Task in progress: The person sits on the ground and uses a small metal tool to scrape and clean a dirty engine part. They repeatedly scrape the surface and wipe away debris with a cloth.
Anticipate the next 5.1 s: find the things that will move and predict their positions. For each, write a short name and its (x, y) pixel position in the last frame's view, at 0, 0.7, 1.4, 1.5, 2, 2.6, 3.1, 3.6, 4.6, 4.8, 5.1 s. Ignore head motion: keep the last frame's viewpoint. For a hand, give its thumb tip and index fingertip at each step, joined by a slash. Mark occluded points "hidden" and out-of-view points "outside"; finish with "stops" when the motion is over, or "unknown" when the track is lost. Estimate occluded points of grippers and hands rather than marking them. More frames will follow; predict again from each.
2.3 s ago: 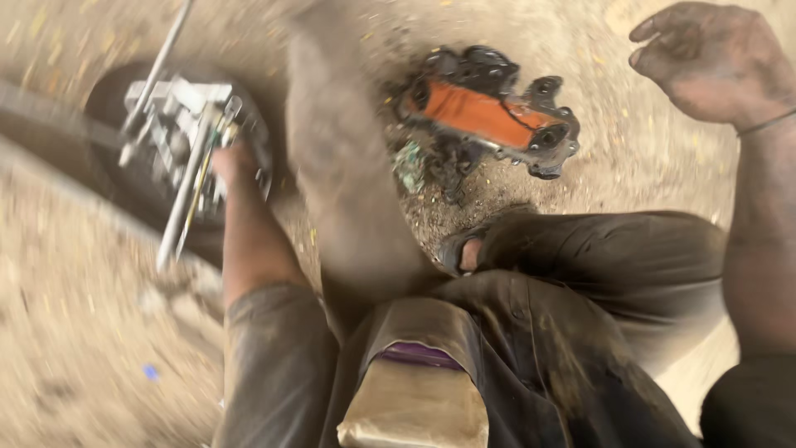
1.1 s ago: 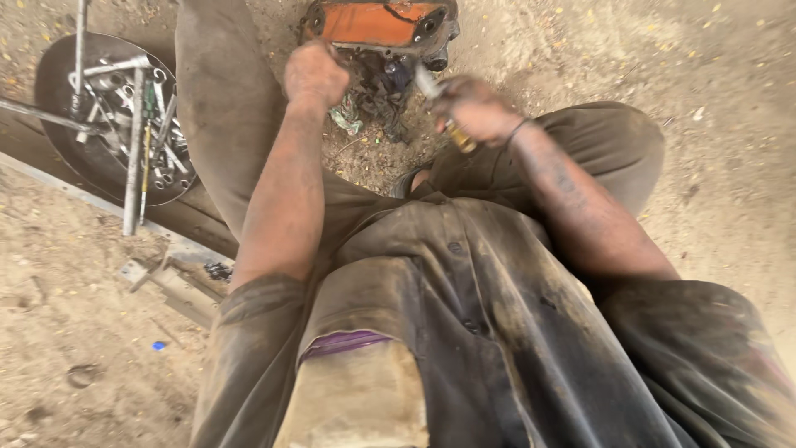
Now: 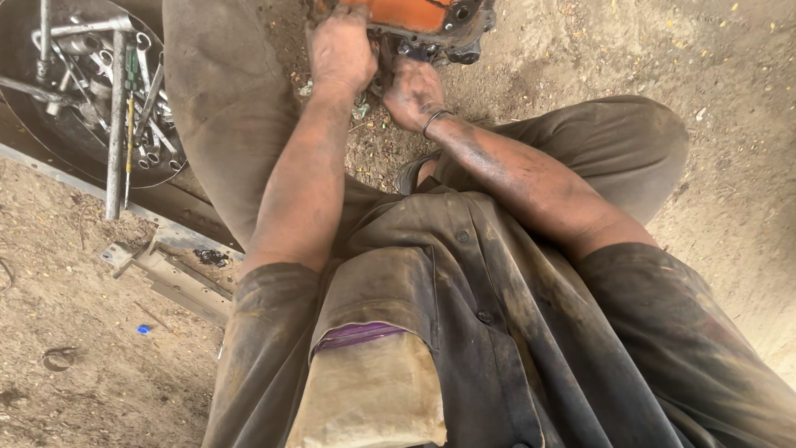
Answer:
orange and black engine oil cooler: (400, 15) (409, 22) (406, 25) (404, 25) (399, 24) (391, 21) (388, 22) (386, 23) (435, 17) (366, 13) (372, 5)
yellow-handled scraper knife: (387, 68) (407, 70) (410, 79) (408, 80) (420, 76) (422, 60) (425, 65) (433, 69) (437, 92) (436, 97) (440, 60)
left hand: (361, 44)/(363, 16) (375, 56)/(367, 21) (358, 48)/(364, 33) (358, 47)/(362, 26) (360, 46)/(361, 19) (357, 37)/(356, 22) (354, 49)/(353, 24) (356, 48)/(353, 17) (418, 16)/(402, 6) (482, 26)/(456, 17) (482, 41)/(451, 21)
right hand: (388, 72)/(390, 79) (406, 80)/(402, 88) (404, 58)/(398, 63) (400, 62)/(392, 65) (420, 85)/(414, 86) (412, 65)/(407, 58) (427, 70)/(426, 78) (429, 79)/(426, 74) (433, 63)/(421, 69) (427, 59)/(425, 73) (434, 70)/(429, 84)

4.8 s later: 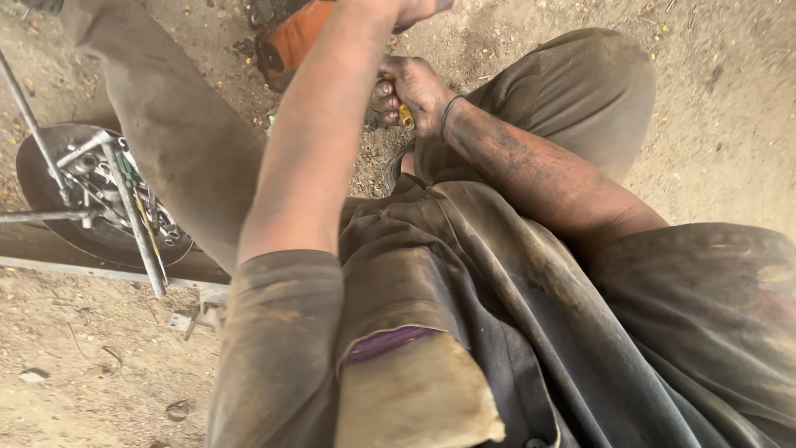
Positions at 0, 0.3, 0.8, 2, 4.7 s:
orange and black engine oil cooler: (298, 37) (297, 30) (340, 30) (346, 33) (407, 15)
yellow-handled scraper knife: (394, 95) (389, 58) (373, 26) (375, 50) outside
left hand: (422, 11)/(396, 10) (428, 25)/(392, 17) (377, 17)/(358, 12) (350, 13)/outside outside
right hand: (374, 61)/(376, 75) (385, 69)/(386, 84) (394, 44)/(399, 39) (391, 62)/(396, 61) (483, 15)/(475, 25)

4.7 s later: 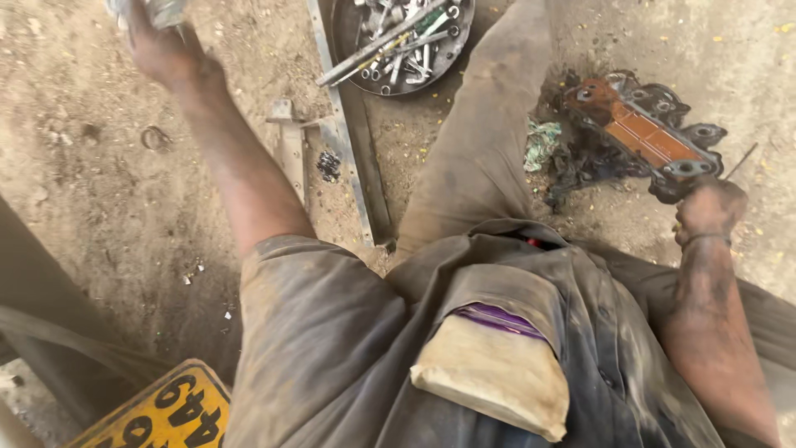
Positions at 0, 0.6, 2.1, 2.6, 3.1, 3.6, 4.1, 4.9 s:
orange and black engine oil cooler: (643, 132) (574, 108) (589, 126) (589, 126) (589, 126) (548, 106) (562, 124) (567, 129)
yellow-handled scraper knife: (734, 172) (629, 142) hidden (683, 163) (678, 152) (635, 159) (593, 166) (567, 185)
silver metal gasket: (149, 12) (196, 126) stops
left hand: outside (540, 48)/(526, 47) (486, 24)/(479, 27) (242, 43)/(248, 35) unknown
right hand: (699, 183)/(684, 183) (621, 143)/(617, 149) (619, 169)/(621, 177) (660, 185)/(653, 185) (653, 179)/(649, 184) (548, 175)/(550, 180) (596, 193)/(596, 197) (589, 208)/(595, 210)

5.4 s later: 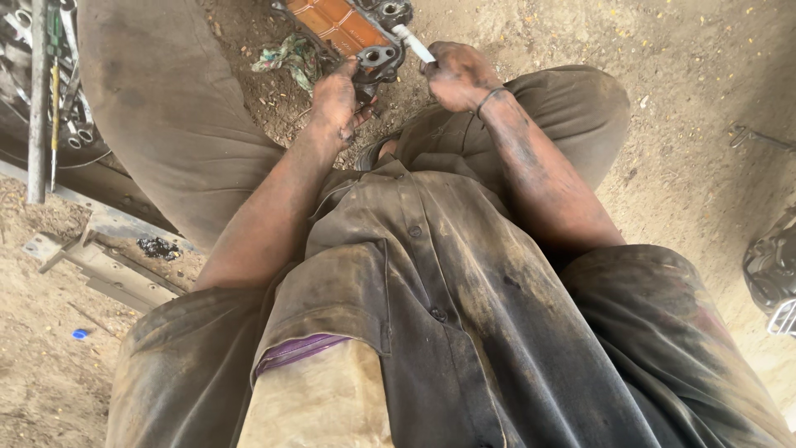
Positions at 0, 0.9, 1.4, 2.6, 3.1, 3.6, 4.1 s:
orange and black engine oil cooler: (345, 25) (341, 31) (336, 24) outside outside outside outside
yellow-handled scraper knife: (423, 52) (389, 59) (411, 29) outside outside hidden hidden
left hand: (351, 59)/(366, 71) (327, 47)/(367, 65) (335, 46)/(364, 73) (395, 70)/(374, 70) (395, 72)/(378, 72) (388, 74)/(371, 81) (401, 68)/(378, 79)
right hand: (435, 67)/(431, 73) (413, 81)/(419, 93) (429, 61)/(427, 55) outside outside outside outside

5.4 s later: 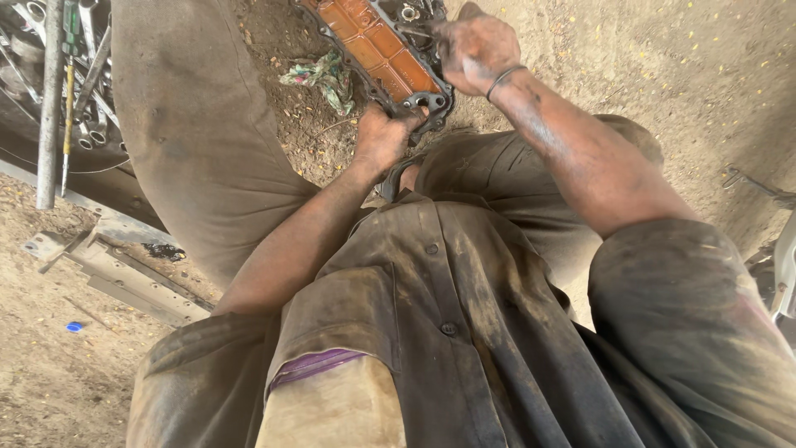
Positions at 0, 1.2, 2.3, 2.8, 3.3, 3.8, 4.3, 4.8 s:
left hand: (424, 112)/(400, 114) (422, 112)/(403, 111) (424, 110)/(403, 107) (417, 111)/(408, 107) (419, 109)/(407, 111) (418, 108)/(407, 111) (416, 110)/(402, 111) (405, 101)/(398, 102)
right hand: (453, 40)/(442, 29) (470, 29)/(466, 33) (470, 44)/(447, 25) (452, 50)/(441, 23) (459, 53)/(444, 33) (452, 58)/(440, 23) (458, 51)/(441, 33) (469, 54)/(476, 57)

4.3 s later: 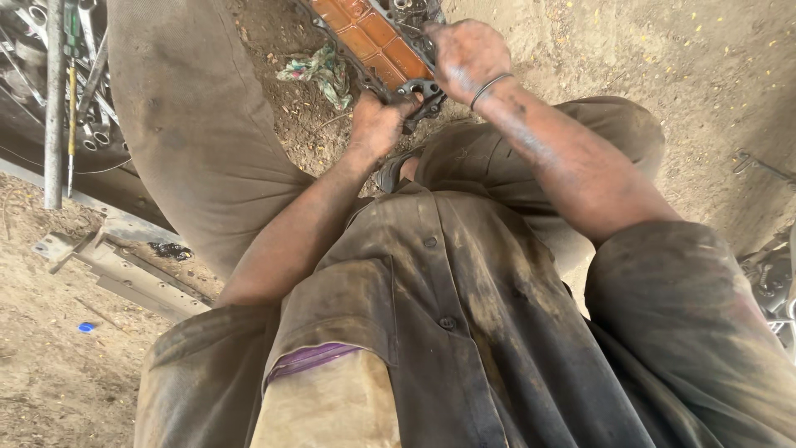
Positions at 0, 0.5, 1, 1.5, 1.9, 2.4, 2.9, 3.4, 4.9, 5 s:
orange and black engine oil cooler: (377, 45) (378, 45) (378, 47) (372, 52) (375, 52) (378, 52) (381, 55) (381, 57) (391, 59) (394, 60)
yellow-handled scraper knife: (430, 27) (436, 34) (454, 76) (439, 77) (439, 80) (446, 74) (408, 98) (437, 56) (437, 54) hidden
left hand: (415, 101)/(401, 103) (403, 93)/(396, 94) (378, 85)/(384, 86) (379, 88)/(377, 88) (381, 84)/(376, 86) (380, 75)/(382, 81) (388, 76)/(383, 83) (388, 73)/(379, 82) (403, 118)/(382, 55) (402, 117)/(388, 52)
right hand: (455, 39)/(437, 21) (467, 41)/(475, 43) (485, 83)/(480, 86) (470, 82)/(462, 83) (465, 84)/(457, 88) (480, 81)/(476, 82) (445, 102)/(433, 98) (469, 67)/(468, 70) (470, 70)/(481, 67) (461, 73)/(467, 74)

